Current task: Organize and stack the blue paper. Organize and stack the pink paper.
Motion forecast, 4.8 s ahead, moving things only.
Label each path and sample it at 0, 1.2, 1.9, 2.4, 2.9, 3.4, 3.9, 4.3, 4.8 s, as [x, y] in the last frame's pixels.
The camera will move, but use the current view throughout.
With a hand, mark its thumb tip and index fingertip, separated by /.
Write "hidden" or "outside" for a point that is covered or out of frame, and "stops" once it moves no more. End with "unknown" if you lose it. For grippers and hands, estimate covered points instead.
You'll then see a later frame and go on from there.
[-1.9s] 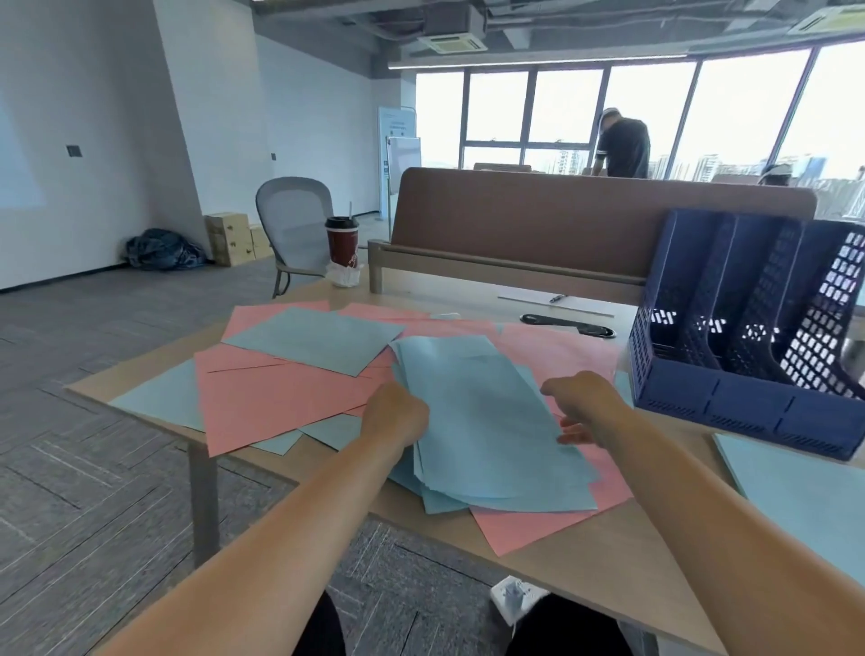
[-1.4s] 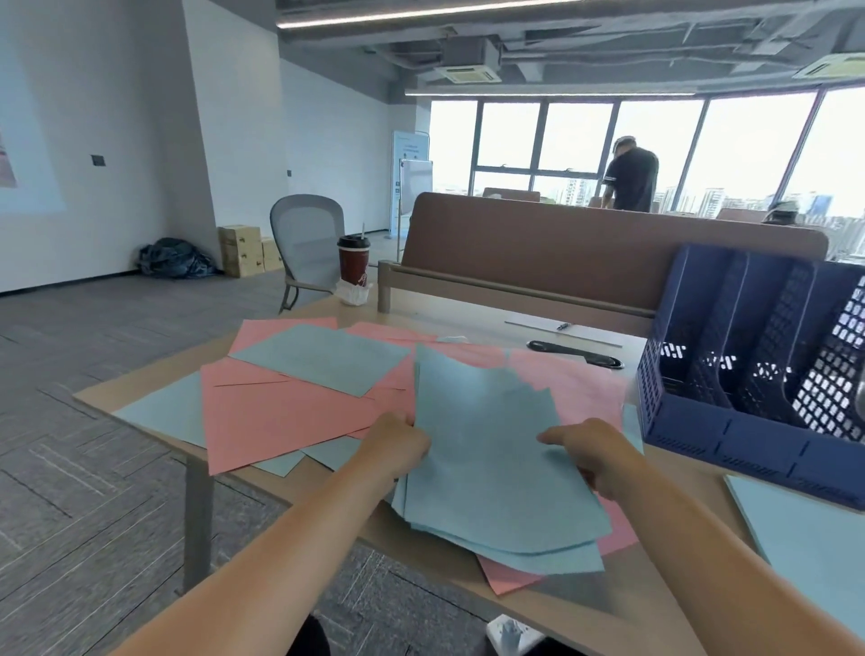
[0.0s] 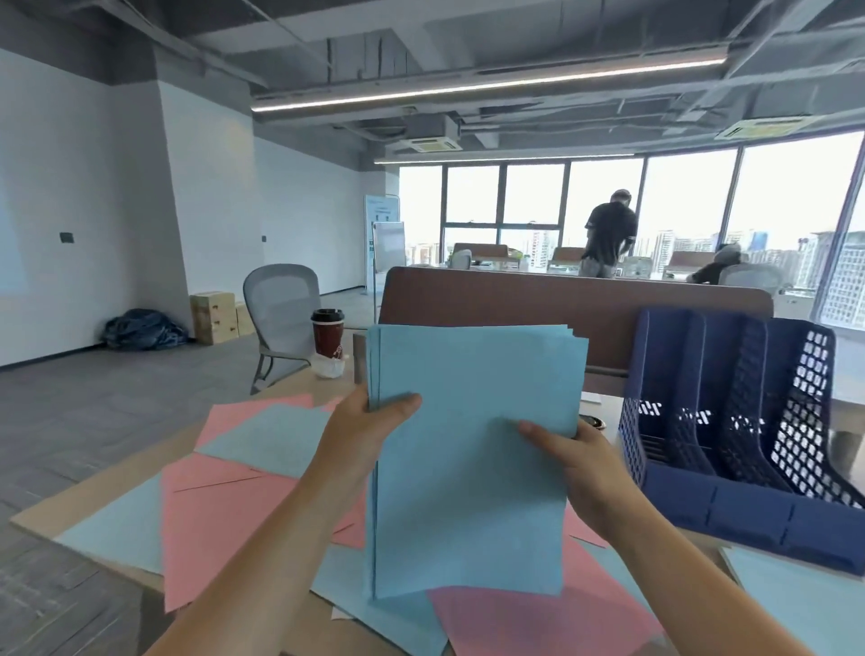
stack of blue paper: [470, 460] [565, 425] outside outside [834, 616] stops
stack of pink paper: [556, 473] [556, 473] [556, 473] [556, 473] [556, 473] [556, 473] [547, 464] [533, 450] [505, 497]
left hand: [426, 397]/[415, 387] [551, 442]/[552, 447] outside outside/[805, 614] [790, 588]/[792, 583] [486, 493]/[492, 488] [484, 462]/[482, 465] [475, 468]/[485, 461] [431, 532]/[432, 527]
right hand: [519, 428]/[513, 416] [655, 465]/[650, 451] outside outside [837, 611]/[838, 586] [535, 500]/[547, 485] [510, 481]/[535, 483] [537, 472]/[561, 479] [578, 527]/[578, 533]

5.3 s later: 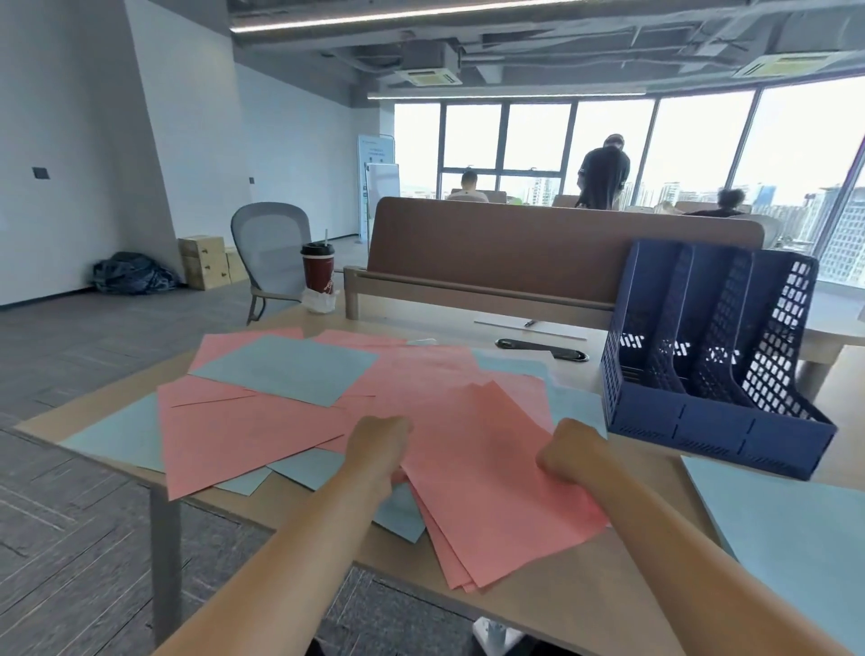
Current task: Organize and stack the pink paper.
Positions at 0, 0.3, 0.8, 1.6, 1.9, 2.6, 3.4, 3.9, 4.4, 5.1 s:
stack of pink paper: [493, 480] [485, 468] [476, 429] [463, 418] [467, 418] [472, 421] [466, 419] [476, 444] [483, 439] [313, 401]
left hand: [411, 434]/[412, 432] [415, 441]/[421, 441] [407, 427]/[414, 420] [401, 409]/[403, 397] [405, 408]/[405, 398] [400, 412]/[407, 403] [395, 417]/[400, 404] [417, 410]/[415, 408] [432, 427]/[425, 428] [243, 396]/[255, 373]
right hand: [551, 458]/[554, 452] [560, 461]/[559, 463] [529, 414]/[530, 424] [516, 375]/[527, 377] [518, 373]/[529, 381] [549, 410]/[551, 406] [552, 412]/[564, 427] [500, 402]/[524, 412] [528, 419]/[529, 421] [357, 377]/[355, 385]

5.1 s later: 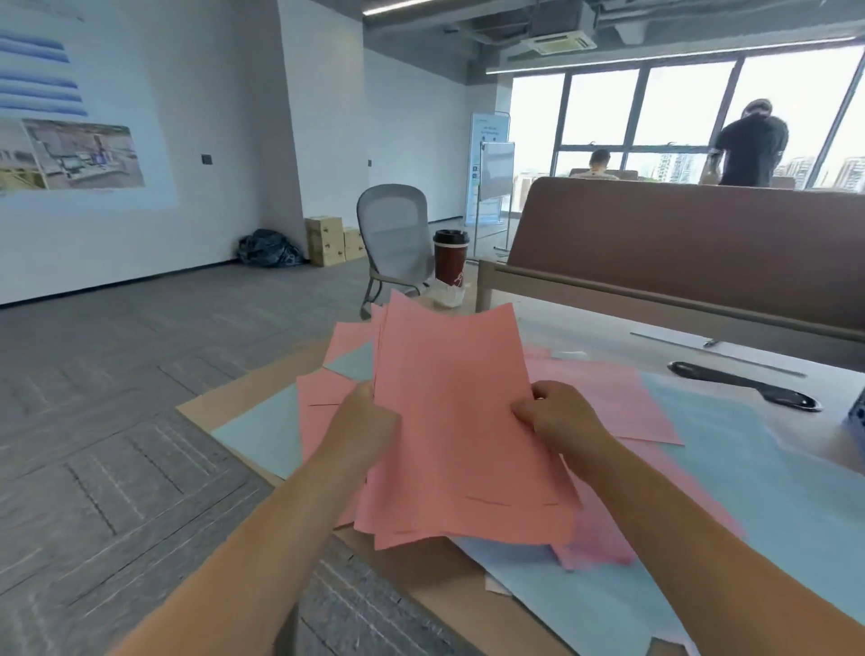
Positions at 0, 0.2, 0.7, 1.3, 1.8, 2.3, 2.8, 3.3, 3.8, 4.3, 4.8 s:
stack of pink paper: [457, 426] [403, 408] [374, 427] [386, 431] [364, 423] stops
single blue paper sheet: [354, 363] [354, 363] [354, 363] [354, 363] [354, 363] [463, 349] [660, 412] [727, 510] [755, 485] [747, 483] [747, 483]
left hand: [388, 417]/[398, 388] [328, 405]/[343, 384] [301, 412]/[311, 400] [340, 412]/[335, 380] [455, 376]/[455, 363] [460, 387]/[462, 379] [631, 452]/[621, 433] [678, 513]/[638, 479] [675, 526]/[634, 508] [530, 441]/[523, 441] [500, 404]/[491, 407]
right hand: [515, 407]/[511, 416] [470, 389]/[461, 408] [448, 416]/[450, 401] [456, 401]/[458, 405] [484, 368]/[495, 358] [511, 354]/[509, 351] [745, 431]/[734, 427] [730, 503]/[737, 467] [725, 516]/[769, 503] [594, 454]/[618, 434] [558, 444]/[573, 441]

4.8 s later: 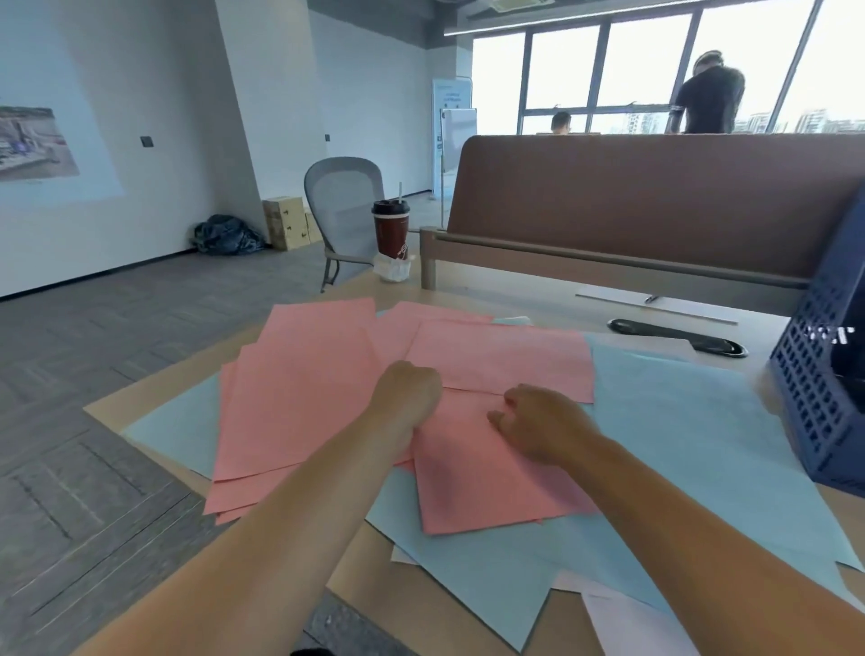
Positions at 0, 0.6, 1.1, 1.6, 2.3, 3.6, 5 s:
stack of pink paper: [297, 406] [297, 406] [297, 406] [297, 406] [297, 406] [321, 415] [335, 439]
left hand: [427, 375]/[422, 379] [445, 408]/[440, 402] [378, 398]/[388, 384] [342, 401]/[342, 386] [322, 406]/[304, 360] [243, 377]/[239, 382] [237, 399]/[236, 400]
right hand: [491, 410]/[510, 407] [494, 408]/[505, 395] [471, 396]/[481, 390] [415, 401]/[432, 385] [424, 383]/[418, 379] [357, 375]/[374, 373] [361, 381]/[377, 387]

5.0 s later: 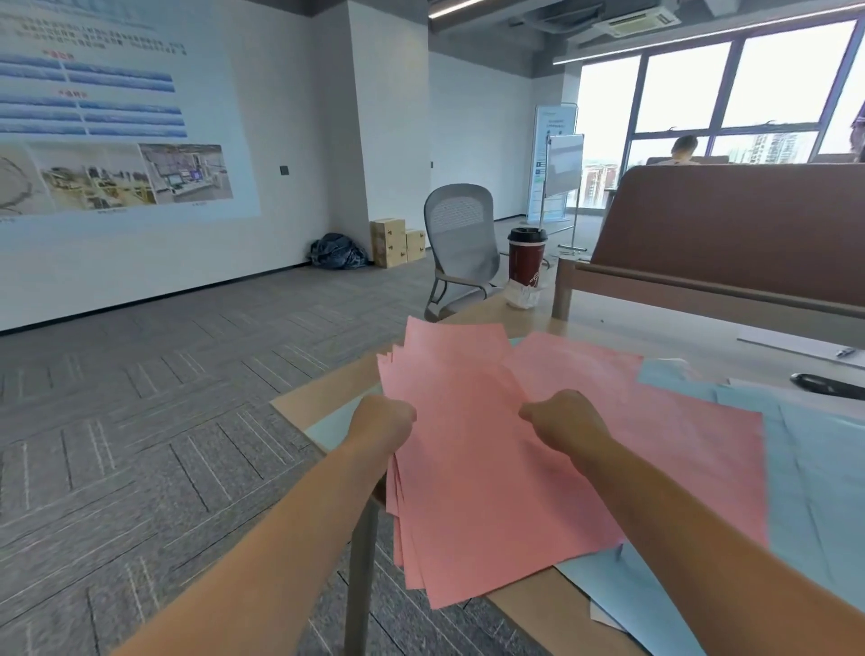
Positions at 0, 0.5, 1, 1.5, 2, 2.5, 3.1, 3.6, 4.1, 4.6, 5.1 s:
stack of pink paper: [487, 467] [503, 467] [518, 500] [508, 518] [530, 552] [513, 536] [599, 376] [592, 368] [581, 378] [553, 411] [565, 425]
left hand: [406, 414]/[406, 415] [415, 425]/[420, 407] [420, 461]/[423, 446] [412, 473]/[407, 452] [430, 494]/[439, 484] [405, 464]/[431, 429] [536, 347]/[519, 325] [554, 348]/[533, 342] [520, 381]/[528, 375] [498, 388]/[503, 392] [500, 398]/[500, 403]
right hand: [523, 412]/[539, 421] [550, 432]/[565, 446] [556, 450]/[577, 450] [562, 486]/[567, 476] [622, 552]/[620, 538] [607, 531]/[607, 525] [691, 406]/[680, 386] [676, 362]/[660, 358] [649, 405]/[631, 398] [618, 385]/[618, 395] [649, 426]/[643, 426]

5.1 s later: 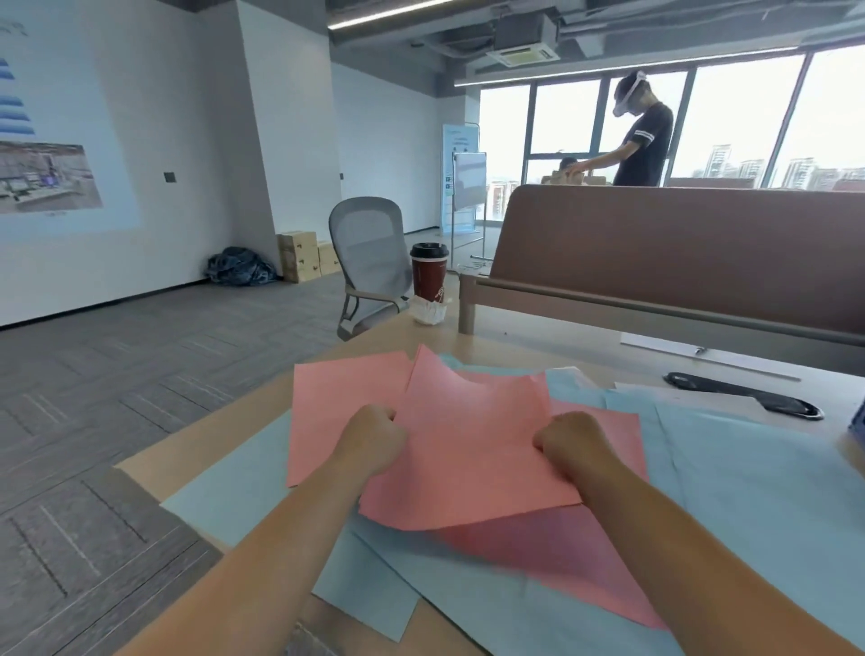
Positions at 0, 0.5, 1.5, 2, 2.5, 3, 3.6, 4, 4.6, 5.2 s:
stack of pink paper: [470, 449] [471, 480] [363, 431] [365, 422] [524, 489] [543, 506] [633, 366] [627, 450] [617, 418] [721, 411]
left hand: [398, 432]/[396, 440] [394, 471]/[401, 462] [285, 421]/[286, 430] [285, 425]/[296, 405] [436, 465]/[447, 465] [458, 469]/[466, 467] [534, 381]/[528, 365] [564, 354]/[536, 339] [551, 413]/[545, 401] [642, 454]/[633, 440]
right hand: [546, 443]/[541, 444] [545, 485]/[551, 486] [422, 410]/[421, 410] [428, 402]/[426, 387] [607, 466]/[612, 479] [636, 491]/[634, 492] [749, 419]/[731, 386] [717, 414]/[709, 390] [668, 447]/[662, 445] [808, 511]/[806, 508]

